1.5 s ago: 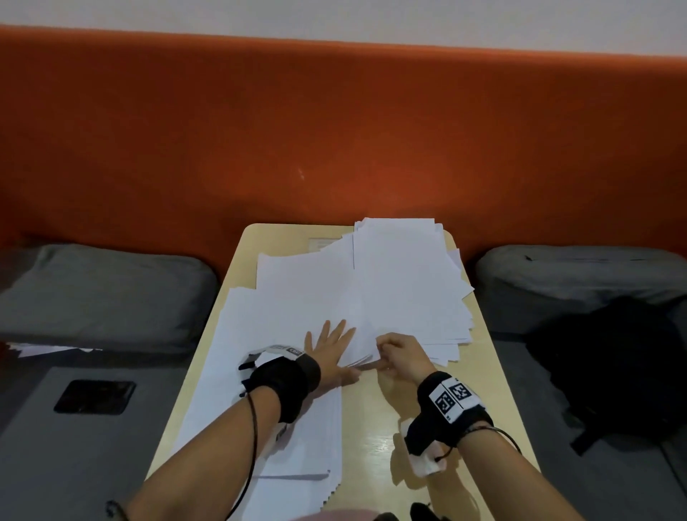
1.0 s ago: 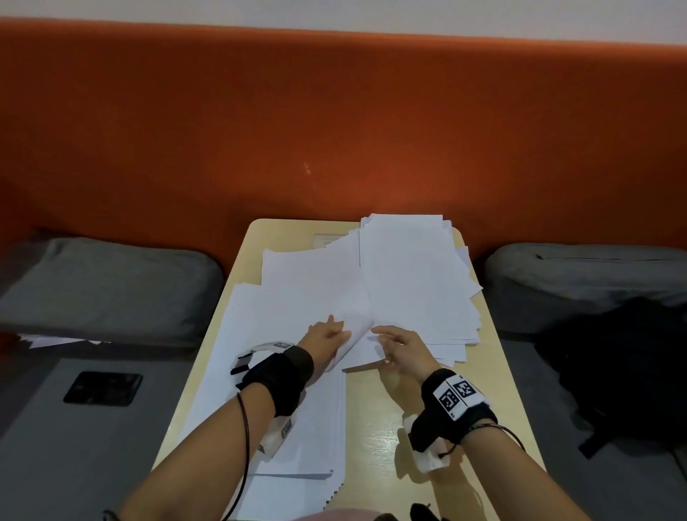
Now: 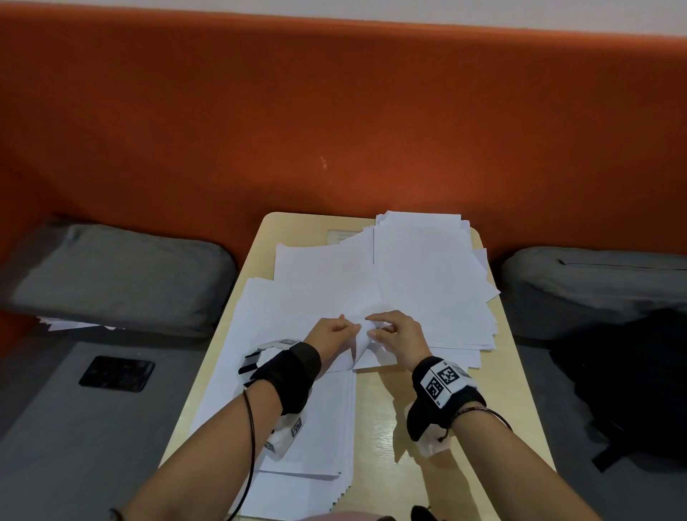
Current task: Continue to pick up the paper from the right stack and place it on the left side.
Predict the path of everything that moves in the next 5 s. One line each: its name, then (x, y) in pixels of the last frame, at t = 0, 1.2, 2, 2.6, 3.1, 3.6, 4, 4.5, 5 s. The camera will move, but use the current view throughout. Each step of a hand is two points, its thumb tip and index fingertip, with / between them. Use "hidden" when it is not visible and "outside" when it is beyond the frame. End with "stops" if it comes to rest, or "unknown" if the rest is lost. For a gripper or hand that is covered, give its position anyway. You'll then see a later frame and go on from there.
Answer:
left hand: (360, 328)/(362, 338) (360, 332)/(367, 351) (360, 331)/(365, 349) (375, 355)/(378, 342) (364, 338)/(368, 334) (365, 338)/(368, 331) (374, 339)/(358, 346) (354, 310)/(349, 331) (354, 331)/(340, 340)
right hand: (369, 331)/(366, 318) (390, 360)/(391, 355) (384, 330)/(364, 327) (372, 334)/(373, 334) (376, 328)/(368, 320) (375, 329)/(369, 322) (368, 315)/(378, 329) (394, 333)/(389, 346) (380, 352)/(385, 344)

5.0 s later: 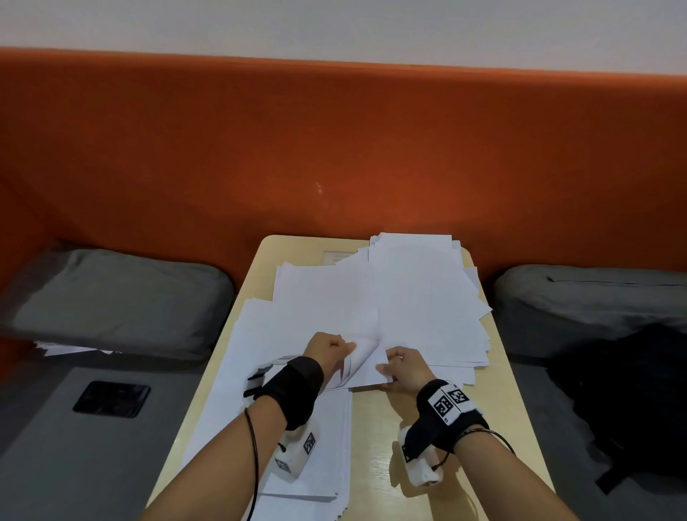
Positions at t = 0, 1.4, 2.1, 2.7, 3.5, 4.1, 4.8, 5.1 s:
bunch of white paper sheets: (326, 317) (390, 250) (399, 276) (365, 227) (377, 289) (327, 322) (286, 393) (295, 415)
left hand: (350, 349)/(335, 358) (336, 263)/(327, 250) (350, 301)/(345, 288) (310, 248)/(314, 237) (300, 212)/(316, 222) (281, 285)/(282, 284) (250, 343)/(234, 314) (339, 356)/(328, 314)
right hand: (375, 370)/(381, 362) (430, 275)/(431, 256) (434, 304)/(431, 295) (421, 319)/(414, 310) (414, 274)/(412, 266) (374, 307)/(375, 297) (332, 363)/(344, 346) (377, 334)/(384, 323)

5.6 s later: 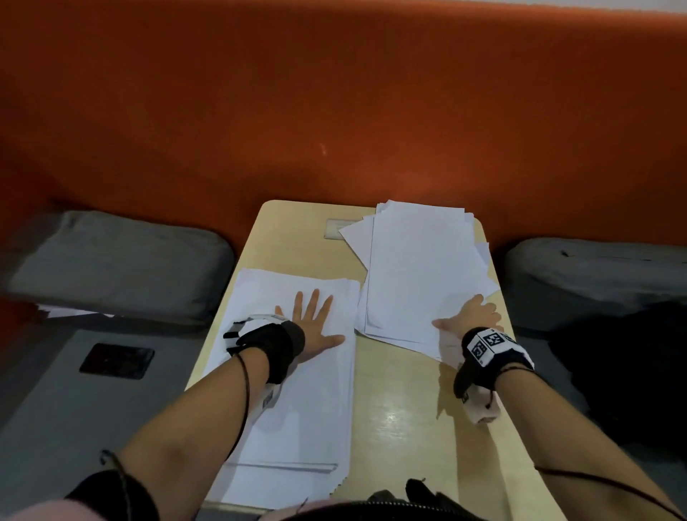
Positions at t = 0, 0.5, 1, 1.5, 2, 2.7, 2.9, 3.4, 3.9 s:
bunch of white paper sheets: (421, 269) (415, 275) (415, 225) (402, 279) (399, 276) (402, 270) (411, 267) (379, 242) (427, 222)
left hand: (343, 340)/(330, 299) (344, 340)/(329, 299) (351, 225)/(364, 240) (358, 250)/(364, 239) (348, 234)/(359, 234) (337, 159)/(355, 177) (361, 210)/(370, 200) (316, 200)/(323, 191) (348, 268)/(361, 244)
right hand: (434, 323)/(482, 300) (454, 309)/(464, 298) (471, 277)/(469, 265) (460, 272)/(466, 260) (451, 252)/(454, 240) (490, 197)/(473, 203) (508, 195)/(491, 201) (453, 254)/(459, 215) (496, 244)/(511, 212)

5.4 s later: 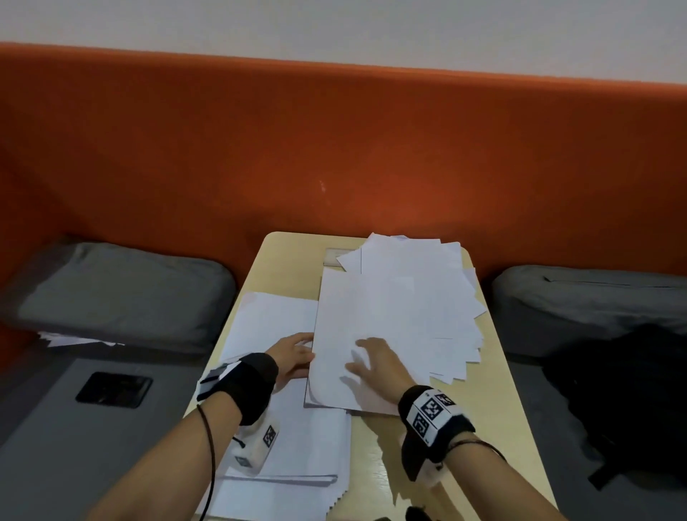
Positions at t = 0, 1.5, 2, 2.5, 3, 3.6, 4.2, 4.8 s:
bunch of white paper sheets: (367, 335) (366, 331) (366, 330) (373, 327) (369, 330) (369, 322) (359, 304) (358, 315)
left hand: (313, 355)/(321, 338) (328, 371)/(331, 376) (338, 365)/(335, 361) (335, 349)/(321, 344) (312, 344)/(302, 349) (325, 343)/(325, 338) (313, 300)/(315, 285) (320, 228)/(325, 231)
right hand: (346, 363)/(357, 339) (365, 348)/(384, 357) (342, 365)/(353, 348) (376, 338)/(372, 349) (380, 340)/(369, 337) (332, 378)/(326, 382) (402, 317)/(398, 304) (430, 248)/(414, 259)

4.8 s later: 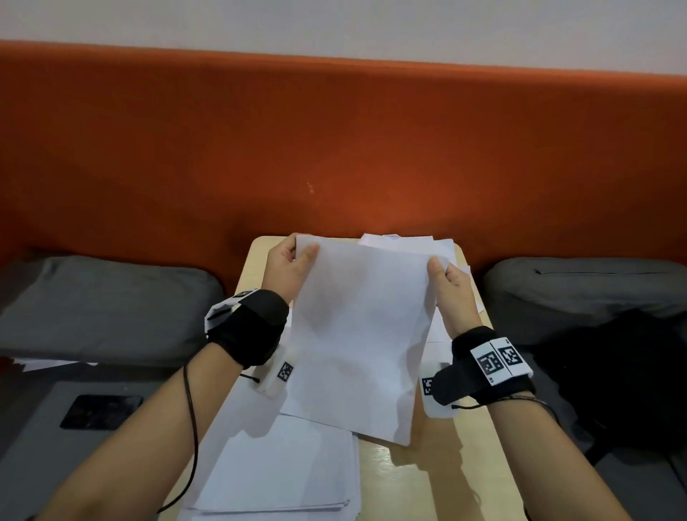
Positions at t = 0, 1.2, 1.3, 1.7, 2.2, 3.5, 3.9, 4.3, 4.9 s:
bunch of white paper sheets: (360, 333) (374, 231) (366, 256) (353, 266) (315, 306) (301, 408) (305, 406) (308, 405) (303, 383)
left hand: (314, 244)/(320, 247) (307, 251)/(313, 238) (310, 251)/(313, 237) (298, 250)/(300, 239) (264, 300)/(268, 292) (269, 360)/(248, 332) (266, 358)/(239, 340) (266, 346)/(249, 329) (260, 334)/(261, 321)
right hand: (431, 258)/(414, 270) (407, 286)/(408, 276) (408, 275)/(408, 268) (402, 270)/(400, 260) (371, 325)/(371, 315) (340, 370)/(358, 355) (347, 368)/(358, 370) (350, 365)/(365, 353) (347, 353)/(370, 342)

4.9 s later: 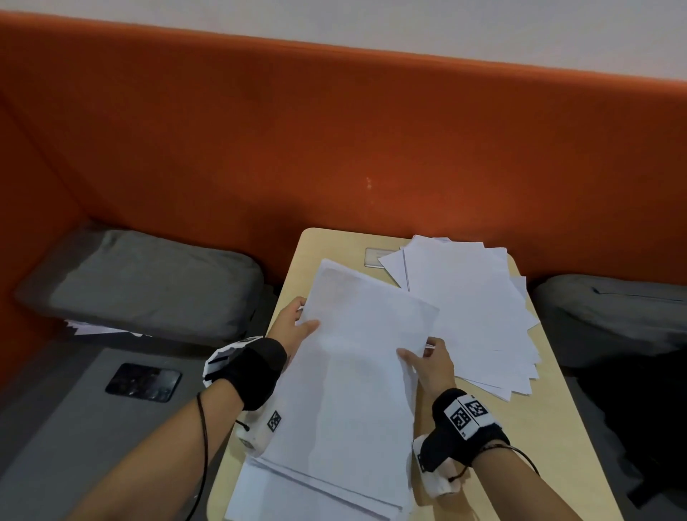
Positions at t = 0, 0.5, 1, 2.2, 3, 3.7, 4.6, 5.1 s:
bunch of white paper sheets: (354, 376) (353, 391) (358, 389) (372, 286) (372, 292) (371, 284) (343, 410) (349, 417)
left hand: (317, 322)/(318, 309) (316, 339)/(297, 324) (324, 343)/(303, 319) (321, 201)/(306, 197) (283, 202)/(305, 220) (333, 221)/(325, 211) (379, 317)/(373, 289) (409, 369)/(396, 321)
right hand: (399, 351)/(421, 343) (397, 364)/(406, 349) (395, 364)/(408, 351) (421, 246)/(432, 235) (459, 231)/(427, 246) (419, 259)/(419, 255) (396, 366)/(407, 363) (477, 339)/(491, 332)

